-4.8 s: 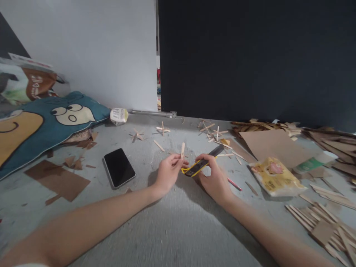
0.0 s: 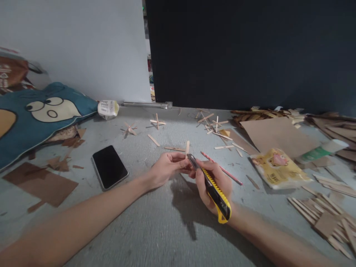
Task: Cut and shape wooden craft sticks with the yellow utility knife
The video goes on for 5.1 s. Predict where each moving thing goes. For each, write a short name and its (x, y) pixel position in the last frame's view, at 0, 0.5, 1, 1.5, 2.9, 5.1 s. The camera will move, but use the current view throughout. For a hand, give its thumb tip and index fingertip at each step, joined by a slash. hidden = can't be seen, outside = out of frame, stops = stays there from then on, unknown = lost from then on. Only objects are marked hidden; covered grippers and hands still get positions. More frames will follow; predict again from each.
yellow and black utility knife: (212, 190) (217, 193) (218, 194) (217, 191) (218, 192) (224, 170)
wooden craft stick: (187, 151) (189, 153) (189, 153) (190, 151) (187, 150) (180, 148)
left hand: (192, 161)/(192, 164) (191, 162)/(188, 167) (190, 162)/(187, 167) (190, 161)/(189, 163) (188, 156)/(188, 162) (186, 151)/(185, 156)
right hand: (198, 171)/(196, 166) (200, 173)/(198, 168) (200, 175)/(197, 170) (201, 172)/(198, 166) (199, 172)/(198, 167) (209, 158)/(200, 159)

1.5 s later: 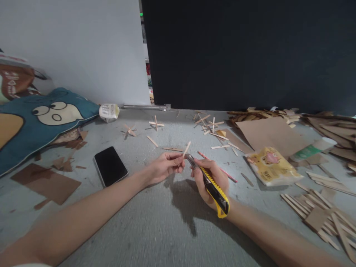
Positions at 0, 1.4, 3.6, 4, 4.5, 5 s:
yellow and black utility knife: (211, 188) (212, 188) (217, 168) (207, 170) (203, 174) (205, 171)
wooden craft stick: (186, 151) (183, 149) (177, 148) (189, 156) (186, 163) (180, 158)
left hand: (186, 159)/(186, 162) (185, 155)/(185, 161) (182, 150)/(182, 155) (189, 158)/(189, 162) (184, 154)/(181, 166) (189, 158)/(188, 162)
right hand: (196, 170)/(194, 165) (195, 170)/(193, 165) (203, 156)/(195, 158) (197, 156)/(196, 147) (192, 161)/(193, 166) (194, 160)/(195, 166)

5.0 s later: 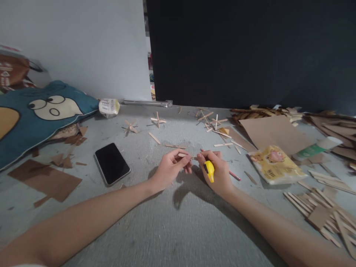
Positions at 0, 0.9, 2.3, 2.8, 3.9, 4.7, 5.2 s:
yellow and black utility knife: (209, 169) (231, 172) (218, 165) (208, 160) (201, 161) (201, 165) (201, 165)
wooden craft stick: (184, 155) (180, 143) (197, 159) (191, 147) (195, 153) (195, 156) (194, 157)
left hand: (194, 156)/(191, 160) (184, 149)/(187, 154) (192, 160)/(197, 163) (189, 153)/(189, 162) (189, 156)/(191, 167) (192, 159)/(188, 171) (194, 160)/(187, 171)
right hand: (198, 157)/(198, 163) (226, 160)/(208, 150) (205, 157)/(202, 159) (201, 160)/(200, 156) (202, 160)/(191, 159) (200, 162)/(190, 163) (200, 162)/(190, 163)

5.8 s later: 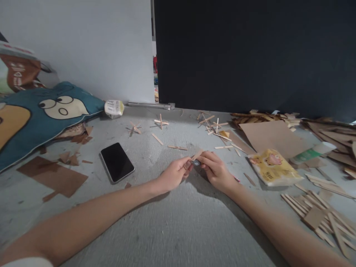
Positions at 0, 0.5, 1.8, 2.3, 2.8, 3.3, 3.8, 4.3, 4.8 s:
yellow and black utility knife: (202, 165) (202, 165) (203, 166) (203, 167) (203, 167) (202, 165) (202, 165) (205, 158) (208, 161)
wooden craft stick: (196, 156) (196, 157) (197, 158) (196, 157) (196, 156) (194, 155) (194, 156) (192, 153) (188, 150)
left hand: (195, 161)/(191, 171) (196, 165)/(190, 171) (196, 165)/(191, 174) (197, 165)/(192, 173) (196, 163)/(191, 173) (195, 160)/(191, 171) (197, 163)/(192, 173) (189, 159)/(188, 173) (187, 154)/(188, 165)
right hand: (202, 162)/(190, 162) (201, 162)/(191, 163) (202, 164)/(190, 162) (201, 164)/(189, 162) (200, 163)/(190, 162) (200, 163)/(190, 160) (201, 163)/(190, 160) (204, 156)/(195, 153) (208, 160)/(197, 155)

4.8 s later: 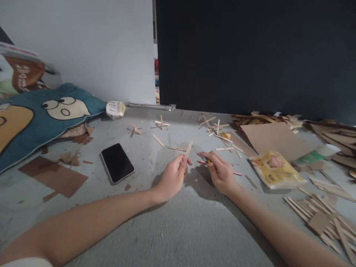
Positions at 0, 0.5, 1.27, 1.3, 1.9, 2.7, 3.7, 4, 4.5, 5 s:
yellow and black utility knife: (209, 162) (205, 164) (203, 164) (203, 164) (201, 164) (201, 164) (201, 164) stops
wooden craft stick: (188, 151) (189, 151) (193, 154) stops
right hand: (208, 162)/(197, 156) (204, 164)/(194, 161) (204, 163)/(193, 161) (204, 163)/(193, 161) (203, 163)/(193, 162) (202, 164)/(193, 162) (203, 164)/(192, 162) (201, 165)/(192, 161) (202, 163)/(191, 159) (204, 167)/(196, 168)

